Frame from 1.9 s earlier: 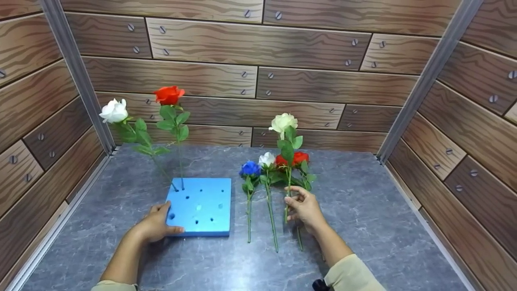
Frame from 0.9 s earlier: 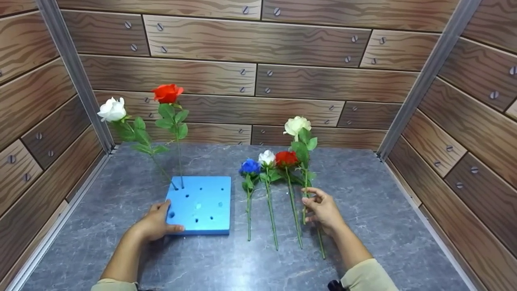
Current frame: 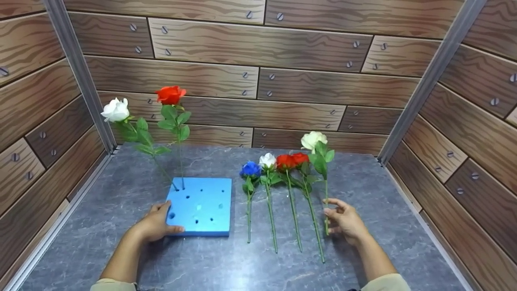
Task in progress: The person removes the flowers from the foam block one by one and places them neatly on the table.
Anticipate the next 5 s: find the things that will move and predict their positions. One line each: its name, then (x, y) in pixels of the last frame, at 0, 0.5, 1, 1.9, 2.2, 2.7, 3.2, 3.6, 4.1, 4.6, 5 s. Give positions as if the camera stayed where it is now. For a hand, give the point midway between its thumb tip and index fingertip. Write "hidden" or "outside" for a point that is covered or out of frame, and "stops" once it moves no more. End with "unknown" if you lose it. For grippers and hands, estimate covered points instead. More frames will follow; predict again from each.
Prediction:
cream rose: (323, 170) (332, 177) (333, 186) (331, 191) stops
right hand: (328, 207) (337, 213) (341, 219) (343, 222) (342, 224) (341, 224) (340, 224) (342, 220) (337, 212) (322, 203) (304, 199)

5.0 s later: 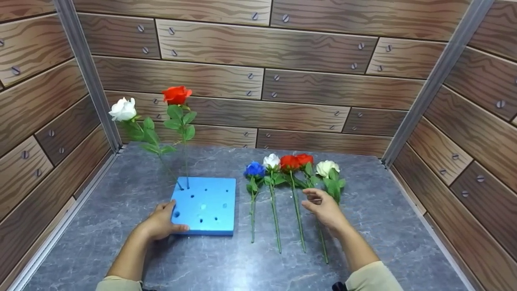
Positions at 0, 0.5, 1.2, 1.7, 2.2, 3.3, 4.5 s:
right hand: (308, 199) (284, 197) (254, 180) (238, 174) (229, 175) (213, 175) (198, 178)

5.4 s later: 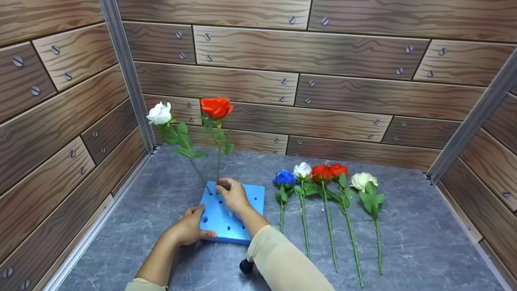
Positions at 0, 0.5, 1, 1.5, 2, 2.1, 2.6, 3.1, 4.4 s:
red rose: (220, 142) (227, 149) (240, 149) (251, 149) (259, 147) (261, 147) (263, 146) (270, 148) (292, 158)
right hand: (225, 187) (225, 187) (229, 185) (234, 181) (241, 180) (242, 180) (247, 181) (255, 185) (281, 198)

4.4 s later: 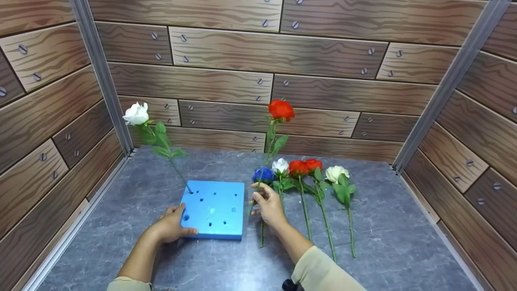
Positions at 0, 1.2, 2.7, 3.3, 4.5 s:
red rose: (269, 154) (298, 160) (321, 173) (339, 175) (374, 196)
right hand: (260, 192) (292, 200) (324, 215) (343, 215) (378, 230)

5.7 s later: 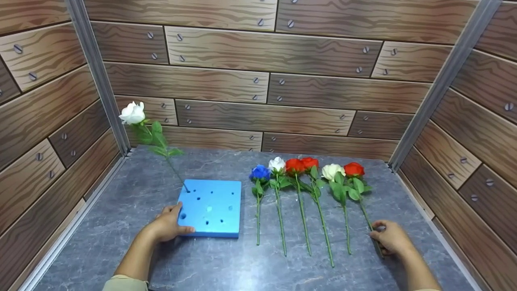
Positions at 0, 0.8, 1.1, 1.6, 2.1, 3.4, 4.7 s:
right hand: (375, 232) (363, 213) (349, 208) (328, 207) (307, 206) (252, 197) (215, 194)

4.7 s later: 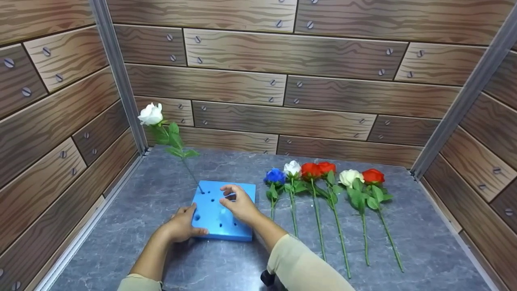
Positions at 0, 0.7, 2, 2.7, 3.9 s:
large white rose: (176, 147) (176, 147) (176, 147) (168, 159) (189, 169)
right hand: (229, 197) (218, 186) (206, 189) stops

